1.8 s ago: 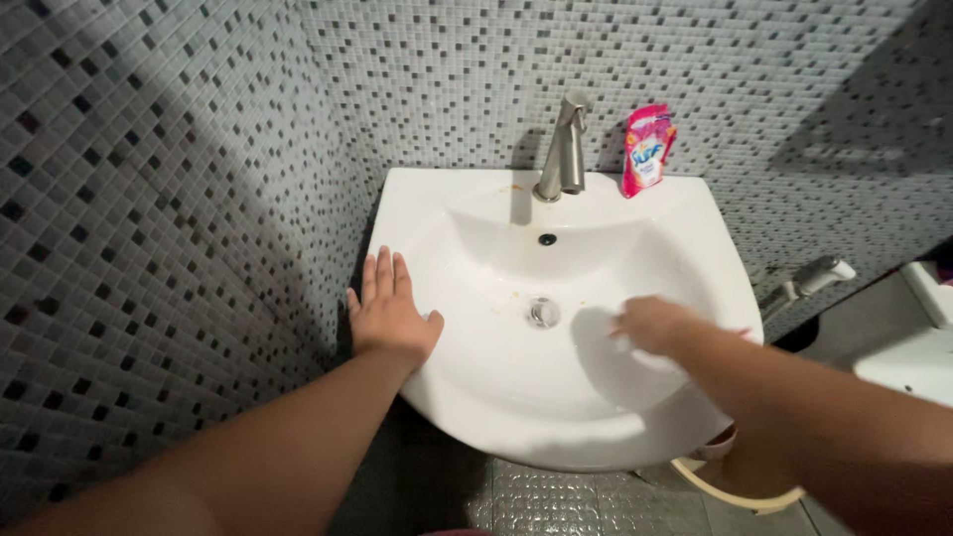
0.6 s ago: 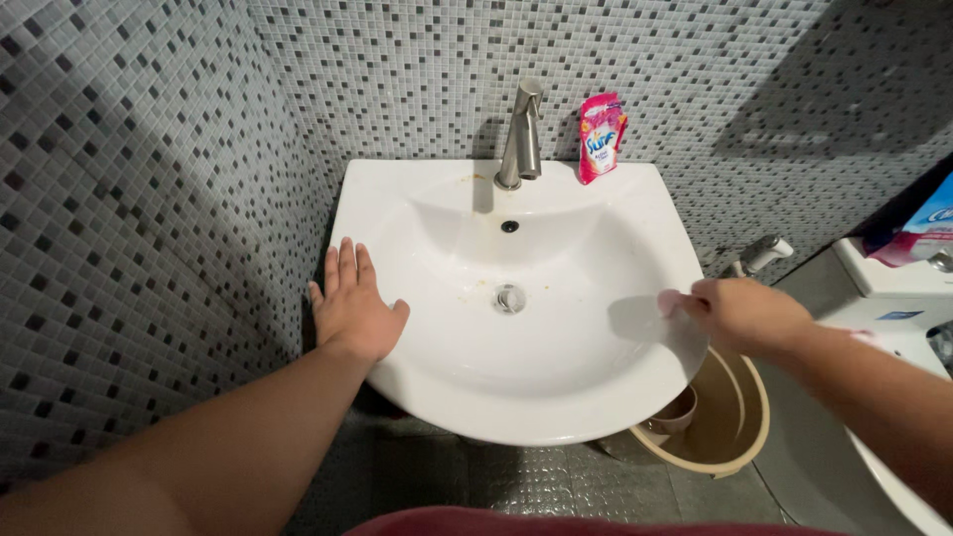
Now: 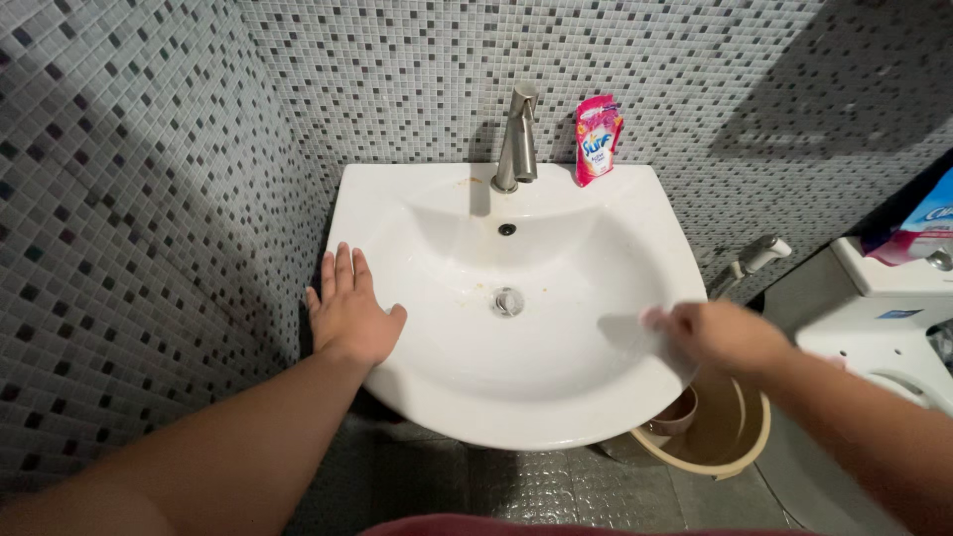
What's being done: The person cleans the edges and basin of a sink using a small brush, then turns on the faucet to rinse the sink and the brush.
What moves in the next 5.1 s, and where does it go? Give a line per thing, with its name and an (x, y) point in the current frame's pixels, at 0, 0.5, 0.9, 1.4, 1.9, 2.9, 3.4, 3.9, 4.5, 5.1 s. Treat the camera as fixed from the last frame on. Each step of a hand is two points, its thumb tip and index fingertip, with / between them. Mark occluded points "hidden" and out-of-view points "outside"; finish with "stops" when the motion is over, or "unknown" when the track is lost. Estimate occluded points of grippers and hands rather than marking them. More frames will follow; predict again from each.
small pink scrub brush: (660, 319) (654, 305) (679, 226) (685, 246) (687, 228) (657, 202) (650, 202) (650, 198) (638, 192) (644, 190)
right hand: (657, 320)/(681, 351) (643, 304)/(669, 314) (689, 226)/(693, 240) (697, 248)/(698, 259) (699, 228)/(699, 230) (663, 203)/(671, 216) (658, 203)/(665, 216) (657, 198)/(668, 208) (645, 197)/(654, 206) (653, 194)/(663, 203)

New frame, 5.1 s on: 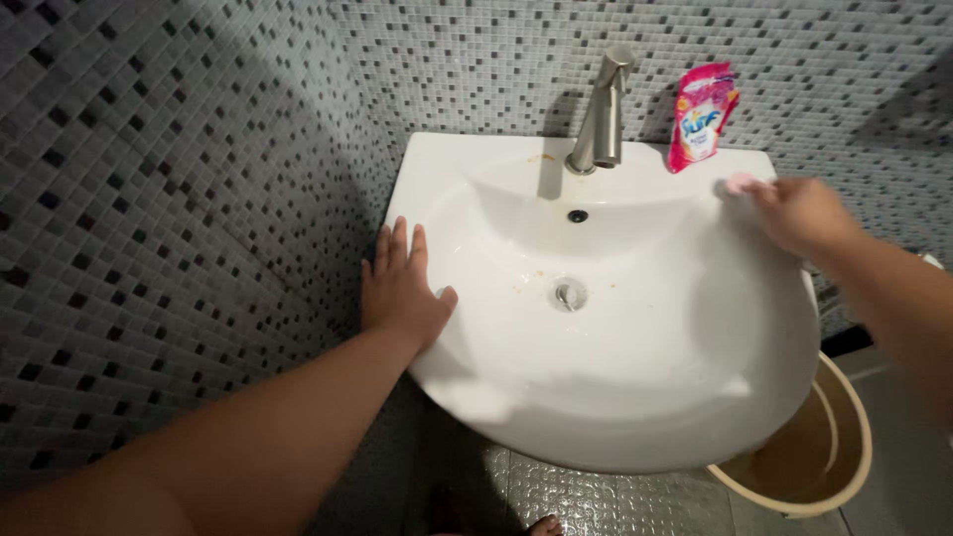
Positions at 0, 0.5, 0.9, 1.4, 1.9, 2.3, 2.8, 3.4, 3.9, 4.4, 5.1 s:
small pink scrub brush: (744, 185) (750, 185) (686, 246) (729, 254) (813, 204) (771, 160) (753, 147) (647, 125) (721, 133) (725, 143) (671, 125)
pink Surf detergent sachet: (701, 118) (701, 118) (701, 118) (701, 118) (699, 104) (714, 212) (699, 252) (658, 244) (658, 234) (554, 229) (545, 225)
left hand: (449, 293)/(416, 227) (448, 291)/(413, 226) (452, 289)/(426, 219) (624, 258)/(629, 216) (692, 133)/(674, 108) (683, 259)/(679, 223) (660, 277)/(671, 265) (635, 264)/(637, 252) (629, 260)/(632, 256) (528, 256)/(532, 248) (529, 241)/(530, 244)
right hand: (756, 191)/(767, 202) (761, 191)/(765, 204) (707, 245)/(702, 270) (739, 266)/(730, 285) (823, 219)/(824, 229) (768, 171)/(775, 173) (757, 158)/(767, 164) (657, 139)/(657, 139) (729, 144)/(734, 148) (728, 152)/(733, 159) (692, 151)/(685, 144)

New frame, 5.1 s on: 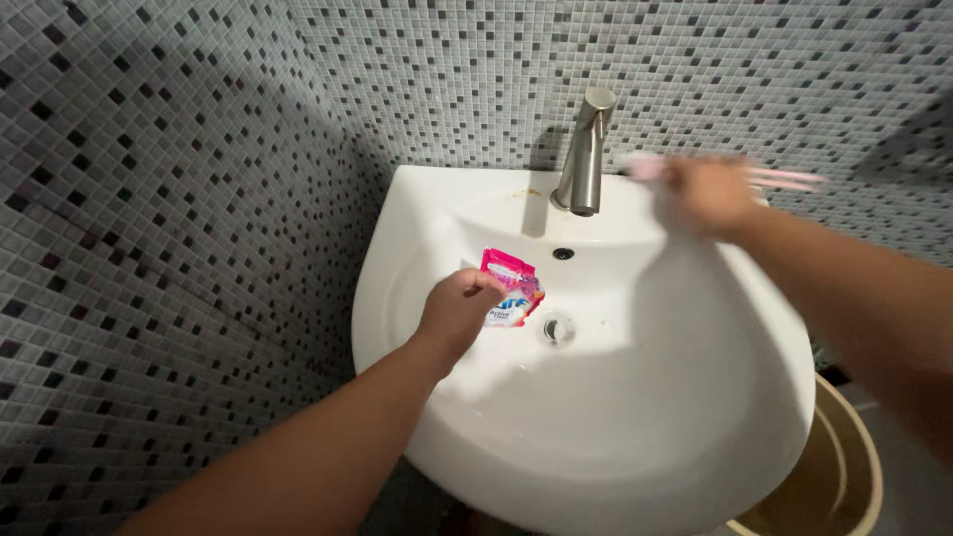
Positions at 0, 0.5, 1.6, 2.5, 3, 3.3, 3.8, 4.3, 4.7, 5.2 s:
small pink scrub brush: (658, 170) (667, 172) (667, 149) (705, 157) (715, 188) (701, 244) (700, 281) (606, 235) (558, 234) (594, 233)
pink Surf detergent sachet: (509, 289) (512, 291) (522, 297) (520, 301) (507, 302) stops
left hand: (502, 293)/(503, 296) (505, 292)/(506, 297) (510, 297)/(515, 301) (516, 297)/(517, 302) (503, 287)/(506, 290) (508, 287)/(510, 287) (506, 297)/(512, 295) (509, 313)/(511, 299) (505, 305)/(511, 295) (504, 300)/(507, 288)
right hand: (678, 198)/(672, 189) (683, 191)/(680, 193) (677, 164)/(676, 163) (703, 168)/(707, 169) (718, 203)/(714, 214) (701, 262)/(697, 256) (700, 283)/(694, 300) (625, 231)/(625, 239) (574, 242)/(565, 241) (593, 238)/(592, 244)

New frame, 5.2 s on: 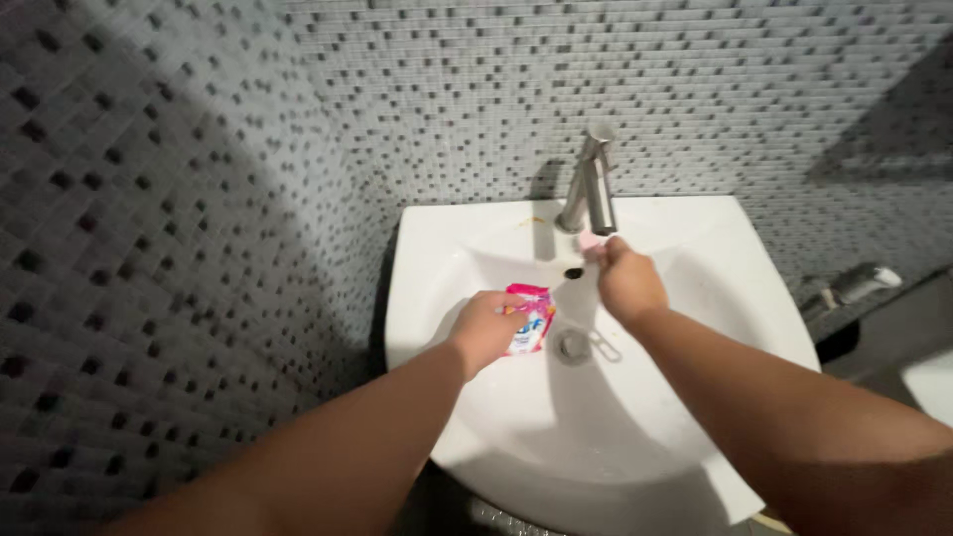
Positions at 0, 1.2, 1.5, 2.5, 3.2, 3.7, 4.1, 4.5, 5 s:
small pink scrub brush: (596, 246) (641, 166) (647, 84) (641, 147) (688, 74) (662, 50) outside outside outside
pink Surf detergent sachet: (527, 319) (521, 294) stops
left hand: (525, 318)/(523, 306) (466, 370)/(460, 346) (462, 379)/(458, 364) (456, 365)/(452, 356) (453, 363)/(452, 349) stops
right hand: (596, 250)/(595, 256) (644, 168)/(662, 176) (658, 101)/(679, 125) (648, 149)/(664, 157) (691, 84)/(718, 103) (665, 61)/(696, 90) outside/(720, 15) outside/(791, 10) outside/(822, 7)

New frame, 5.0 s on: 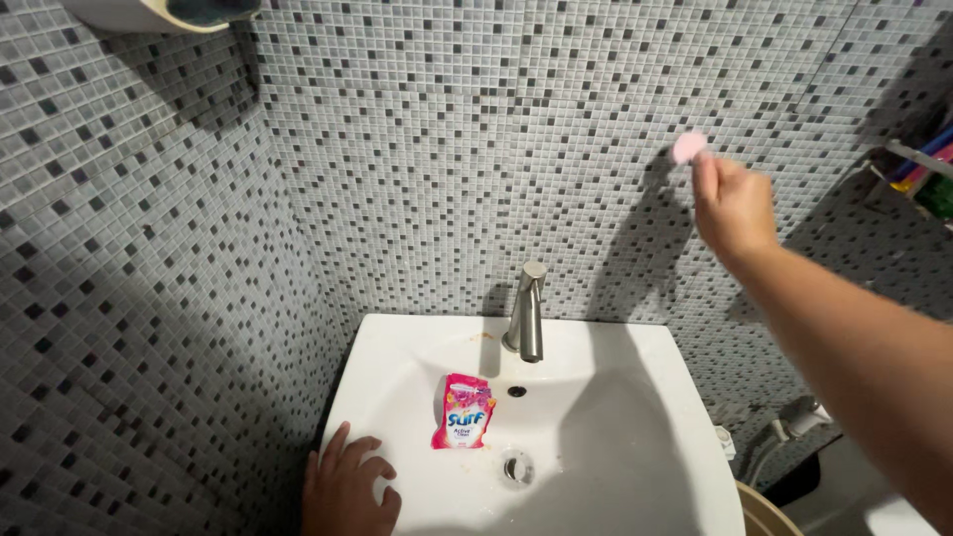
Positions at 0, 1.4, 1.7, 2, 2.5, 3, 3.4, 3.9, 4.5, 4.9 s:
small pink scrub brush: (695, 152) (677, 190) (741, 130) (731, 204) (725, 215) (633, 207) (587, 138) (554, 146) (538, 206) (554, 250)
right hand: (693, 151)/(698, 187) (686, 197)/(683, 224) (740, 141)/(727, 180) (733, 208)/(726, 241) (730, 219)/(730, 252) (639, 216)/(650, 244) (599, 150)/(604, 179) (560, 156)/(569, 181) (542, 218)/(560, 228) (562, 260)/(574, 274)

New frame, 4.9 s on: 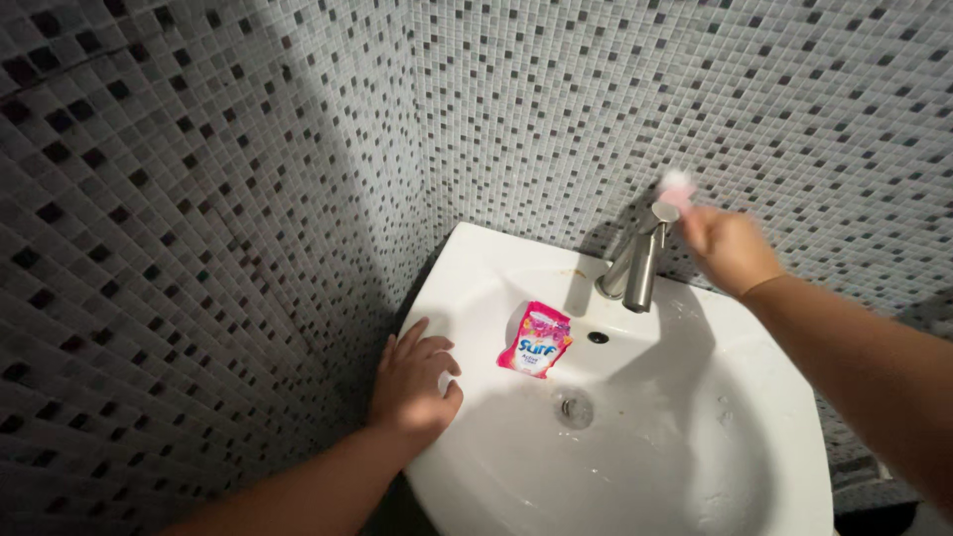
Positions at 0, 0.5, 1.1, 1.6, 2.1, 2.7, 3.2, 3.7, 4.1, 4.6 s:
small pink scrub brush: (681, 201) (641, 222) (670, 256) (692, 237) (683, 250) (626, 249) (633, 222) (613, 232) (642, 197) (696, 149)
left hand: (451, 385)/(452, 378) (449, 387)/(451, 378) (450, 383)/(451, 377) (449, 385)/(452, 378) (446, 384)/(449, 375) (572, 306)/(556, 279) (610, 242)/(597, 216) (609, 253)/(598, 242) (632, 214)/(617, 206) (688, 161)/(668, 161)
right hand: (688, 214)/(694, 234) (663, 248)/(675, 252) (672, 255)/(687, 268) (695, 248)/(706, 250) (692, 257)/(707, 282) (661, 209)/(641, 222) (654, 275)/(633, 259) (861, 513)/(813, 494) (822, 496)/(792, 482) outside/(754, 498)

